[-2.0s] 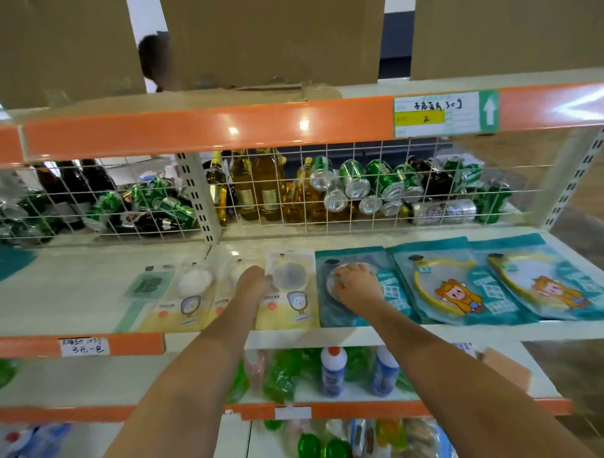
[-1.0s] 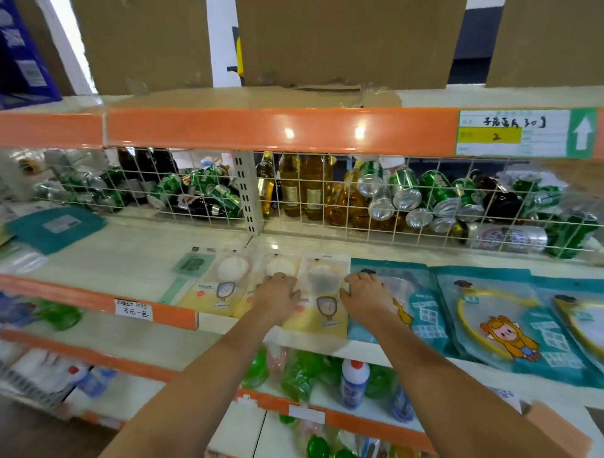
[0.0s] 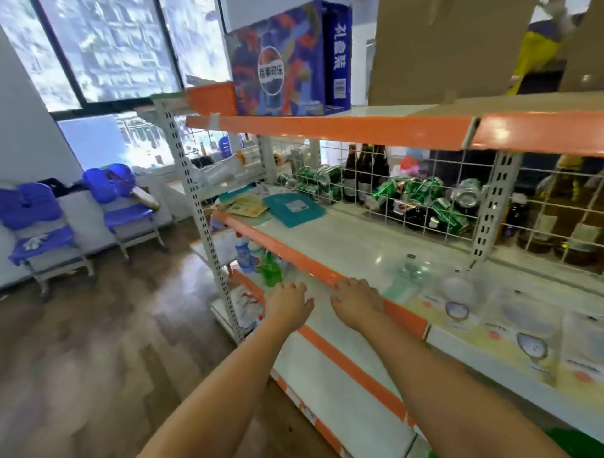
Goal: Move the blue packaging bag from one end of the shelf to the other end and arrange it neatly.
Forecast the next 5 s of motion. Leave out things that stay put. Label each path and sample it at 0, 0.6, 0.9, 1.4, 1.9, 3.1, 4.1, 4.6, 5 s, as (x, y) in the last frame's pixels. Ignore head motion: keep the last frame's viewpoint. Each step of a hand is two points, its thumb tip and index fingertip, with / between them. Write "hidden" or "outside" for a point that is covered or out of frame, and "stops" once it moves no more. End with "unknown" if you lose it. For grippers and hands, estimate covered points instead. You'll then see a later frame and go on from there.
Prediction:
teal packaging bag with cartoon girl: (293, 209) (293, 209) (293, 209) (293, 209) (293, 209) (289, 205) (289, 192) (296, 177) (320, 207)
left hand: (311, 296)/(302, 284) (246, 258)/(241, 259) (230, 238)/(226, 243) (217, 229)/(214, 227) (242, 212)/(243, 211) (264, 204)/(265, 198) (264, 198)/(266, 198) (273, 198)/(278, 199) (284, 208)/(291, 207)
right hand: (333, 292)/(338, 284) (271, 259)/(277, 253) (255, 237)/(261, 235) (237, 229)/(244, 227) (259, 213)/(265, 211) (274, 213)/(285, 202) (289, 191)/(292, 184) (296, 174)/(300, 175) (311, 206)/(315, 209)

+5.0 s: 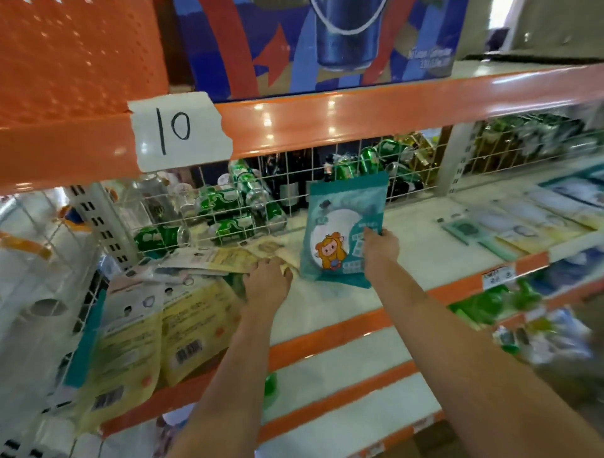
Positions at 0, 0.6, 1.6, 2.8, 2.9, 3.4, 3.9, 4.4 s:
teal packaging bag with cartoon girl: (343, 229) (488, 275) outside outside outside outside outside outside
left hand: (286, 267)/(278, 261) (428, 263)/(420, 252) outside outside outside outside outside outside
right hand: (368, 230)/(363, 233) (525, 281)/(521, 285) outside outside outside outside outside outside

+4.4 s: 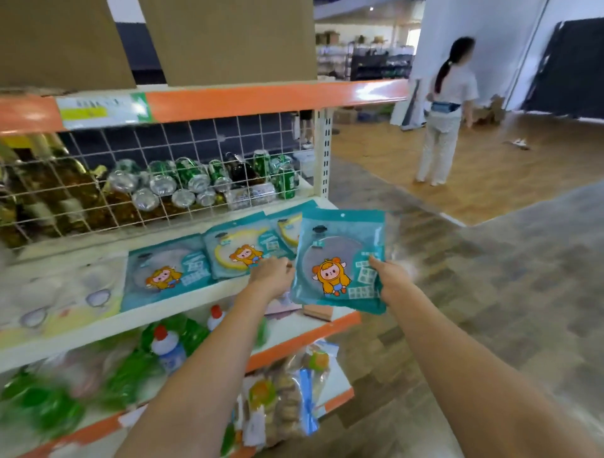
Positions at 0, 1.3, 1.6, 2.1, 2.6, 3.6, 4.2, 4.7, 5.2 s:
teal packaging bag with cartoon girl: (340, 260) (229, 262) (228, 260) (211, 271) (191, 273) (190, 276) (191, 276) (185, 271) (185, 271)
left hand: (290, 265)/(283, 272) (177, 270)/(176, 273) (183, 278)/(187, 276) (175, 279)/(177, 276) (154, 277)/(161, 275) (126, 272)/(129, 276) (130, 274)/(121, 274) (143, 270)/(136, 262) (99, 304)/(90, 298)
right hand: (363, 259)/(363, 266) (246, 258)/(249, 262) (244, 256)/(246, 261) (261, 243)/(258, 250) (247, 249)/(245, 245) (223, 246)/(224, 244) (219, 249)/(223, 243) (200, 252)/(203, 241) (128, 285)/(128, 276)

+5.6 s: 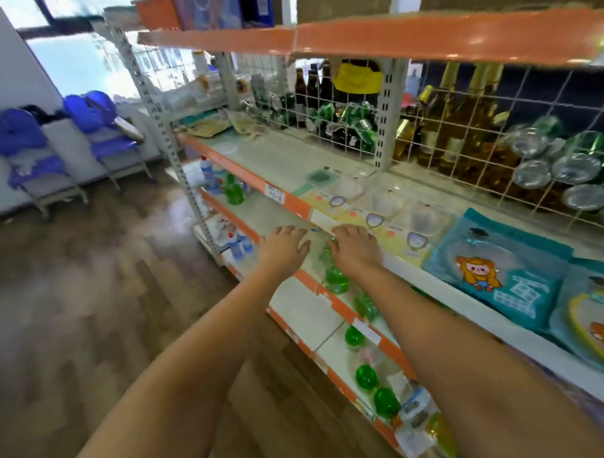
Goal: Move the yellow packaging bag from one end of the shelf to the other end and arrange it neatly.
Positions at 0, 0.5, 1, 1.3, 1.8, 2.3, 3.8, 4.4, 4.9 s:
left hand: (308, 239)/(305, 226) (194, 230)/(190, 225) (163, 193)/(162, 191) (150, 180)/(148, 179) (135, 174)/(134, 176) (150, 142)/(152, 142) (194, 126)/(198, 126) (193, 124)/(198, 120) (191, 122)/(196, 120)
right hand: (329, 238)/(334, 228) (220, 227)/(228, 221) (183, 196)/(190, 193) (171, 180)/(175, 175) (153, 166)/(157, 161) (164, 144)/(170, 140) (203, 116)/(214, 117) (205, 116)/(206, 118) (203, 113)/(206, 113)

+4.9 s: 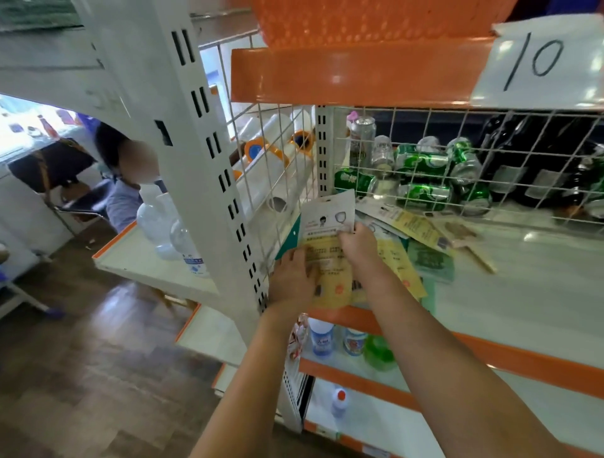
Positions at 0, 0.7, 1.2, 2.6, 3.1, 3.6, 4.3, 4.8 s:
yellow and white packaging bag: (327, 249) (434, 262) (513, 306) hidden hidden hidden hidden hidden
left hand: (312, 261)/(306, 246) (381, 252)/(377, 238) (459, 272)/(454, 257) unknown
right hand: (340, 231)/(338, 228) (458, 244)/(452, 239) (549, 298)/(540, 294) unknown

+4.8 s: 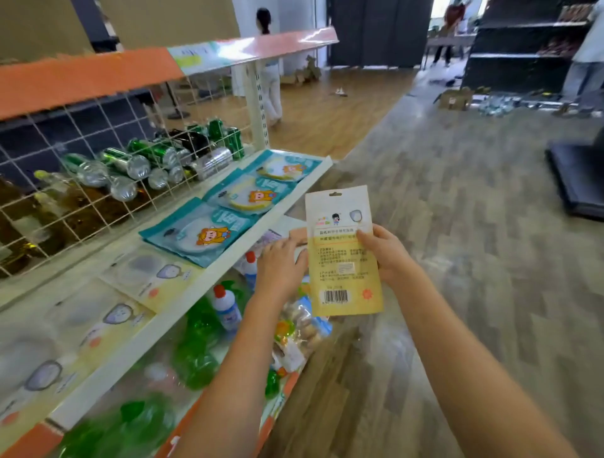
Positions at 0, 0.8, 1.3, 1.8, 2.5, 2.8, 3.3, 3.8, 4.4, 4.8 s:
yellow and white packaging bag: (343, 251) (237, 225) (224, 244) (201, 244) (183, 221) (171, 219) (187, 218) (189, 238) (152, 254) (123, 310)
left hand: (303, 248)/(300, 241) (211, 220)/(215, 227) (189, 237)/(196, 242) (168, 233)/(167, 233) (168, 223)/(159, 228) (163, 211)/(159, 219) (153, 240)/(156, 244) (154, 237)/(153, 244) (117, 255)/(118, 258) (81, 322)/(88, 321)
right hand: (357, 233)/(352, 230) (238, 205)/(234, 204) (222, 225)/(213, 225) (214, 222)/(208, 220) (231, 234)/(210, 219) (233, 227)/(211, 223) (218, 228)/(206, 228) (215, 249)/(208, 243) (202, 225)/(194, 227) (179, 260)/(169, 258)

